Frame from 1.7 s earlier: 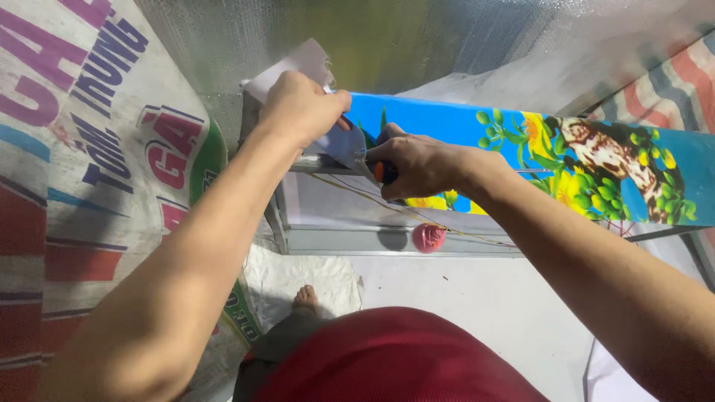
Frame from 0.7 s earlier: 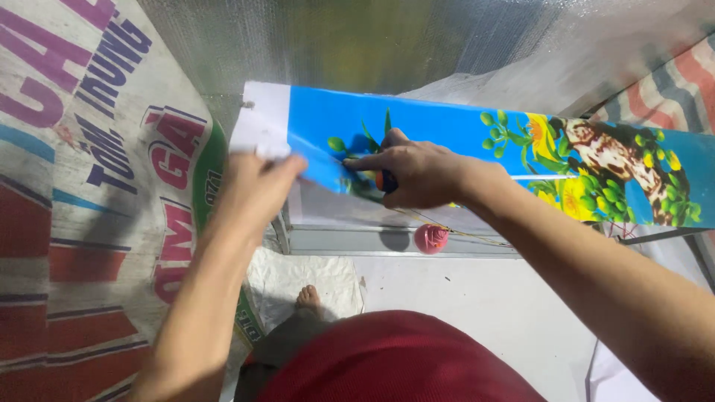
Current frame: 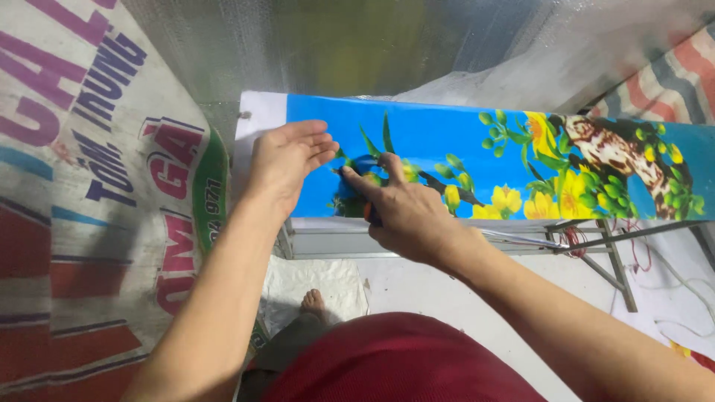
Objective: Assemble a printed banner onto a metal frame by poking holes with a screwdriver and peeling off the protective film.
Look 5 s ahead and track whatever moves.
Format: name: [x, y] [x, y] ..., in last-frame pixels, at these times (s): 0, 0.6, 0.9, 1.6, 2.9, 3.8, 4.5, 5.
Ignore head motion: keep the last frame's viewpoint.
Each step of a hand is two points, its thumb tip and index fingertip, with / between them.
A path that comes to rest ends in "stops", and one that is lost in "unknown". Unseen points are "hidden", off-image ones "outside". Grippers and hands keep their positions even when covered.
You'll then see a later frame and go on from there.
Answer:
blue and orange screwdriver: [373, 212] [382, 217] [393, 152] [354, 128] [410, 189] [410, 188] [407, 181] [414, 184]
left hand: [311, 156]/[324, 125] [341, 152]/[331, 137] [353, 157]/[337, 143] [354, 168]/[325, 137] [336, 175]/[319, 190] [348, 176]/[336, 186] [349, 179]/[341, 189] [344, 180]/[329, 180]
right hand: [378, 226]/[346, 169] [377, 227]/[348, 186] [367, 169]/[362, 154] [341, 167]/[362, 157] [363, 155]/[360, 150] [350, 160]/[353, 154] [348, 167]/[351, 159] [347, 166]/[355, 160]

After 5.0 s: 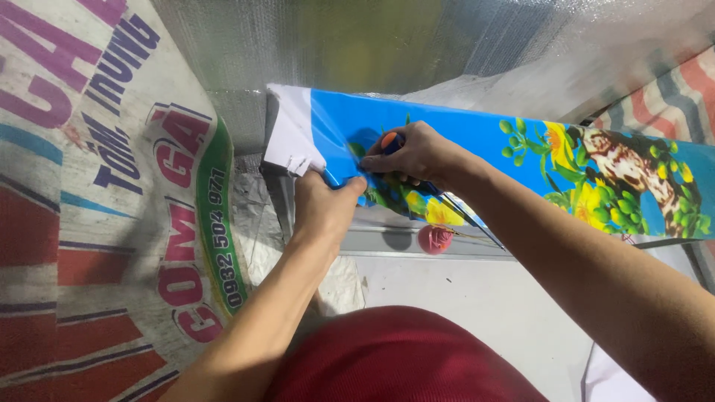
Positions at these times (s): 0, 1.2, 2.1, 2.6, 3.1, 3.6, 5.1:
blue floral printed banner: [503, 165] [504, 163] [516, 161] [519, 162] [518, 149] [471, 189] [511, 158]
blue and orange screwdriver: [430, 186] [429, 186] [432, 184] [434, 179] [430, 166] [430, 159] [433, 176]
left hand: [361, 179]/[345, 178] [374, 174]/[354, 165] [366, 103]/[372, 116] [368, 108]/[375, 122] [346, 127]/[362, 144] [318, 170]/[335, 185] [307, 197]/[321, 221]
right hand: [364, 165]/[372, 159] [365, 165]/[370, 157] [397, 158]/[378, 154] [385, 158]/[390, 164] [369, 156]/[380, 159] [361, 169]/[375, 165] [365, 172]/[374, 166]

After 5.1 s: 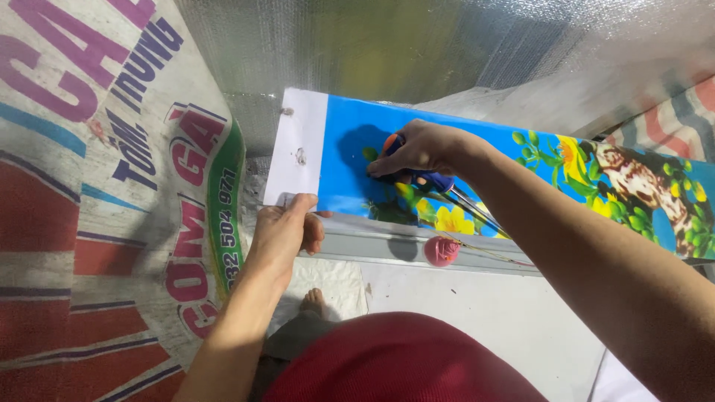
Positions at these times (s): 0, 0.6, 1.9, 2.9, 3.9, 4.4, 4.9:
blue floral printed banner: [520, 165] [519, 160] [528, 159] [530, 153] [515, 178] [521, 171] [514, 172]
left hand: [316, 197]/[328, 222] [320, 180]/[336, 196] [376, 130]/[374, 150] [376, 125]/[378, 148] [323, 203]/[325, 220] [322, 205]/[327, 221] [362, 171]/[363, 157]
right hand: [374, 175]/[383, 170] [377, 169]/[386, 167] [395, 165]/[394, 167] [384, 166]/[387, 168] [370, 168]/[382, 165] stops

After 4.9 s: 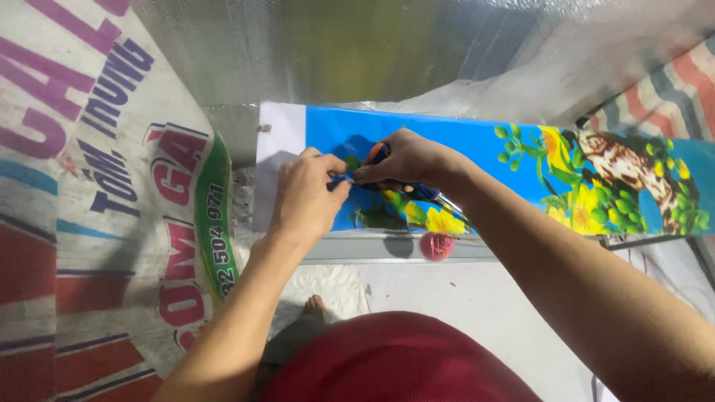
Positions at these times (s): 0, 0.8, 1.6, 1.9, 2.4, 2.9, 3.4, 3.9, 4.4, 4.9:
blue and orange screwdriver: [422, 190] [383, 161] [377, 169] [380, 168] [383, 166] stops
left hand: [345, 184]/[346, 170] [352, 179]/[352, 178] [360, 192]/[360, 191] [357, 187]/[361, 186] [359, 189]/[360, 189] [360, 188]/[365, 178] [365, 194]/[372, 159] [357, 187]/[354, 183] [362, 180]/[353, 178] [358, 187]/[361, 180]

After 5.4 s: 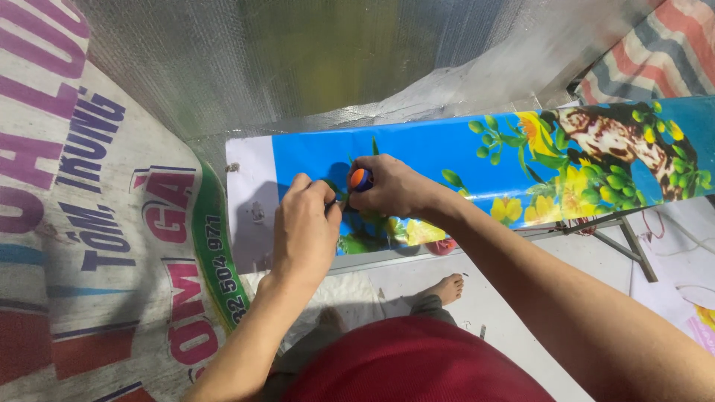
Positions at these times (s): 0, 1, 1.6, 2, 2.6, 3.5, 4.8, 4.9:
left hand: [336, 205]/[332, 200] [338, 196]/[331, 216] [336, 206]/[332, 203] [349, 197]/[327, 210] [341, 209]/[328, 207] [344, 201]/[331, 208] stops

